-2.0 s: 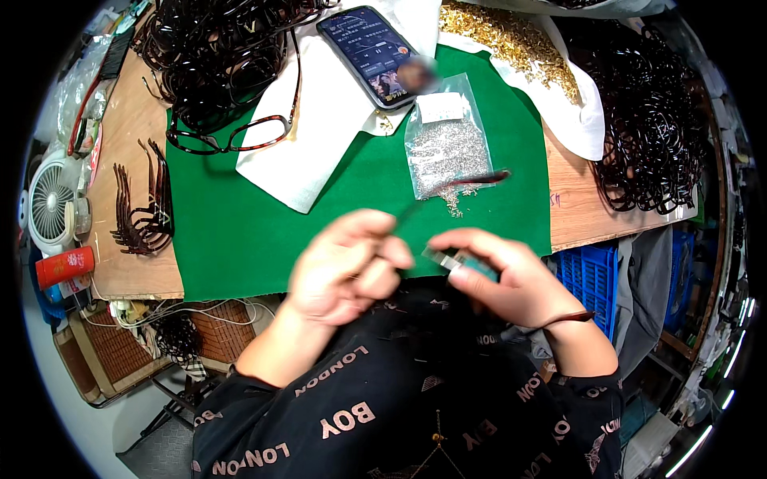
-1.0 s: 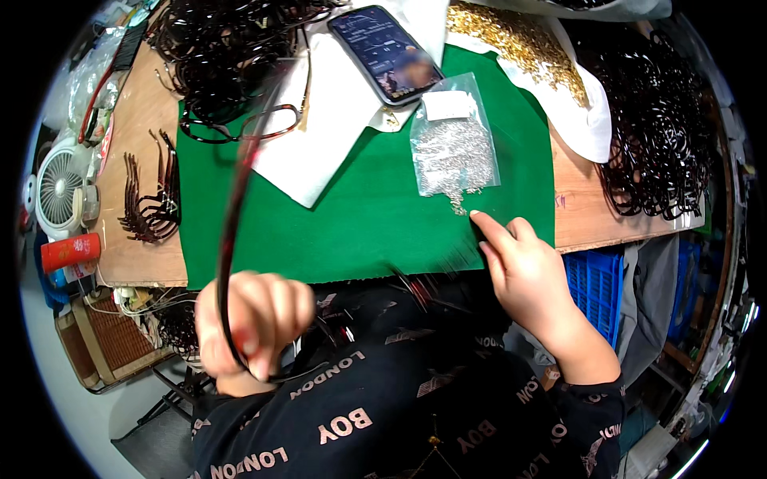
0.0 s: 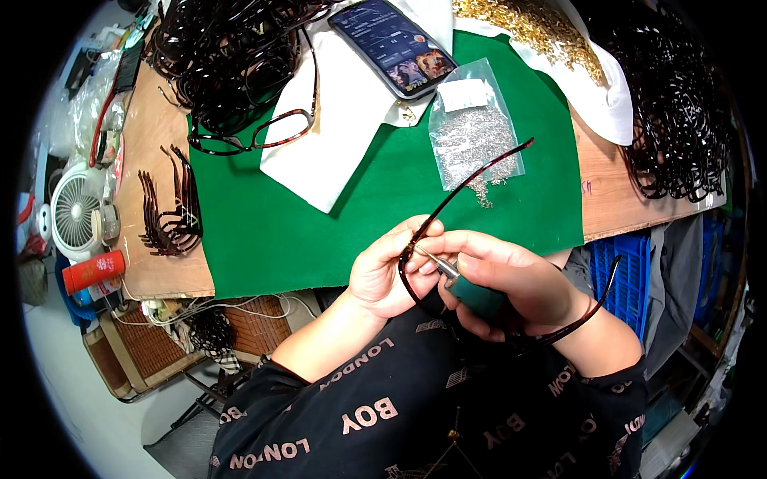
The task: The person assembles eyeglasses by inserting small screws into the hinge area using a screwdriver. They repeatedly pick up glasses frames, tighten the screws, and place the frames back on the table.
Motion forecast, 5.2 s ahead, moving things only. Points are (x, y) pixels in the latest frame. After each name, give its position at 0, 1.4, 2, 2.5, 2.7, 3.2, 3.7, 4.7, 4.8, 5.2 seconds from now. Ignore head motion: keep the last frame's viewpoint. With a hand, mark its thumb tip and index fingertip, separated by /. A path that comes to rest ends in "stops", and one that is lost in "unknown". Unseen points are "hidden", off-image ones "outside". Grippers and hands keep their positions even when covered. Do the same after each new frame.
green-handled screwdriver: (475, 293) (546, 220) (547, 225) (521, 225) (521, 237) (522, 244) (483, 294) (523, 239) (525, 236) (527, 233)
tortoiseshell glasses frame: (461, 326) (172, 226) hidden hidden hidden hidden hidden hidden hidden hidden
tortoiseshell glasses frame: (252, 140) (252, 140) (252, 140) (240, 282) (223, 320) (425, 323) (459, 321) (323, 238) (313, 231) (318, 234)
left hand: (401, 229)/(434, 225) (194, 225)/(183, 221) (179, 160)/(158, 143) (129, 223)/(139, 195) (116, 329)/(101, 261) (334, 245)/(376, 248) (406, 217)/(441, 226) (240, 194)/(265, 173) (260, 199)/(249, 171) (377, 245)/(369, 232)
right hand: (464, 259)/(424, 256) (547, 185)/(522, 176) (547, 211)/(531, 181) (514, 233)/(510, 195) (512, 242)/(511, 202) (510, 246)/(500, 212) (468, 269)/(440, 253) (509, 254)/(496, 219) stops

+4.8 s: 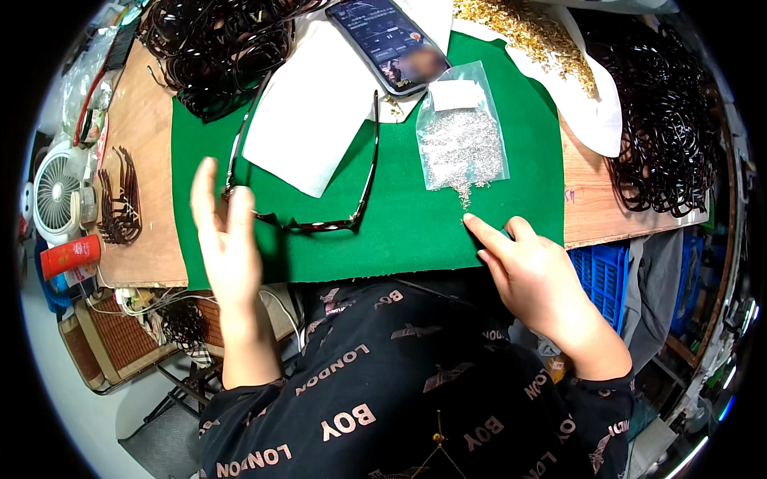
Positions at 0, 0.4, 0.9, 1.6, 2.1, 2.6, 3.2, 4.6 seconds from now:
green-handled screwdriver: (506, 241) (509, 238) (511, 241) (508, 245) (508, 246) (456, 298) (469, 289) (500, 252)
tortoiseshell glasses frame: (291, 224) (296, 228) (290, 289) (433, 331) (432, 331) (437, 335) (365, 308) (170, 229)
left hand: (239, 188)/(230, 159) (356, 242)/(348, 228) (185, 363)/(172, 319) (371, 222)/(402, 234) (377, 223)/(411, 234) (384, 224)/(422, 228) (330, 279)/(363, 264) (111, 290)/(91, 214)
right hand: (491, 256)/(477, 221) (493, 257)/(479, 220) (499, 261)/(480, 228) (510, 266)/(477, 228) (508, 266)/(478, 229) (440, 278)/(409, 262) (464, 263)/(435, 248) (488, 258)/(475, 222)

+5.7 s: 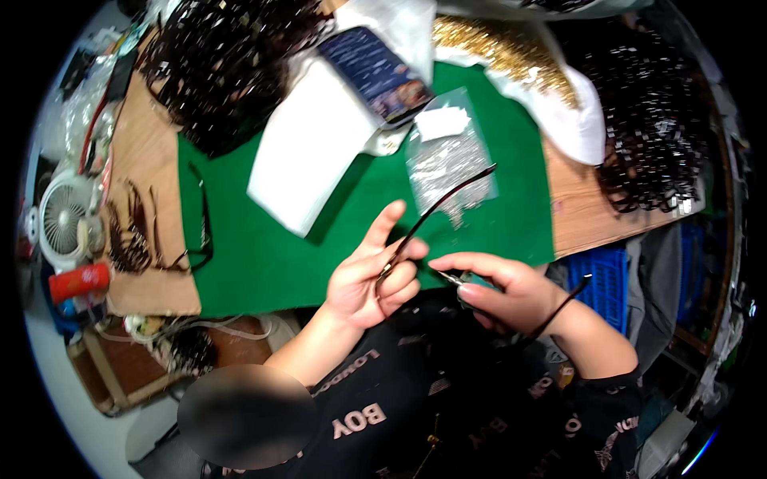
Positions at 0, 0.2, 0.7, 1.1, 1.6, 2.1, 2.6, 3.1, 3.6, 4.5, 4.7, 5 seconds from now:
green-handled screwdriver: (477, 291) (459, 310) (457, 310) (459, 314) (488, 259) (476, 260) (484, 264) (496, 263) (502, 252) (469, 297) (458, 305) (455, 304)
tortoiseshell glasses frame: (443, 329) (440, 336) (440, 341) (444, 345) (349, 299) (329, 248) (347, 273) (411, 341) (433, 338) (440, 342) stops
left hand: (381, 252)/(399, 202) (385, 255)/(405, 202) (383, 260)/(405, 211) (386, 266)/(408, 219) (258, 242)/(269, 191) (398, 270)/(388, 237) (333, 358)/(325, 327) (310, 295)/(337, 305) (359, 262)/(397, 258) (379, 250)/(418, 246) (381, 252)/(422, 248) (383, 252)/(425, 246)
right hand: (464, 290)/(439, 262) (442, 285)/(415, 273) (445, 283)/(411, 275) (446, 284)/(415, 285) (486, 271)/(483, 244) (477, 272)/(473, 245) (483, 273)/(474, 245) (495, 270)/(484, 236) (495, 269)/(475, 239) (454, 293)/(426, 271) (437, 281)/(409, 267) (438, 283)/(409, 271)

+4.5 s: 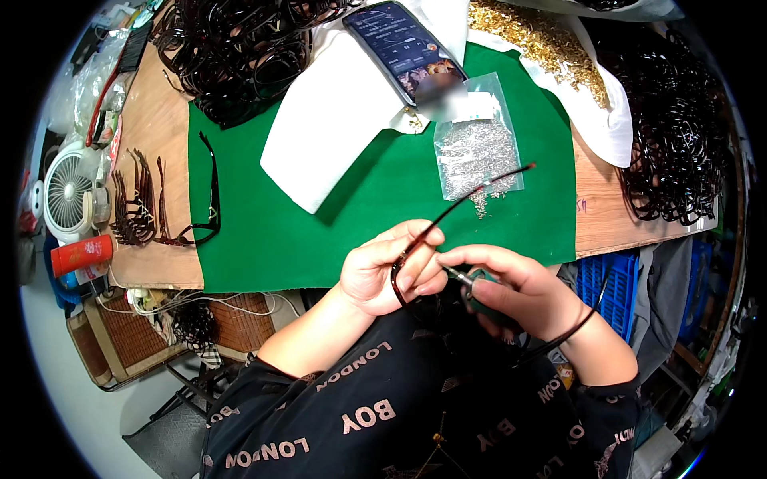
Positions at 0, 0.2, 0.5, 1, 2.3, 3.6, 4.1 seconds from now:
green-handled screwdriver: (487, 295) (475, 302) (472, 301) (473, 297) (518, 267) (513, 247) (512, 250)
tortoiseshell glasses frame: (449, 338) (452, 338) (453, 338) (460, 335) (205, 200) (205, 236) (205, 236)
tortoiseshell glasses frame: hidden hidden hidden hidden hidden (196, 274) (445, 315)
left hand: (397, 237)/(439, 237) (399, 239)/(443, 238) (400, 239)/(445, 237) (404, 236)/(452, 235) (208, 162)/(184, 144) (87, 321)/(59, 241) (389, 226)/(425, 233)
right hand: (471, 289)/(444, 263) (456, 275)/(426, 258) (458, 278)/(426, 261) (462, 273)/(432, 262) (510, 247)/(493, 224) (505, 267)/(482, 235) (507, 268)/(481, 236)

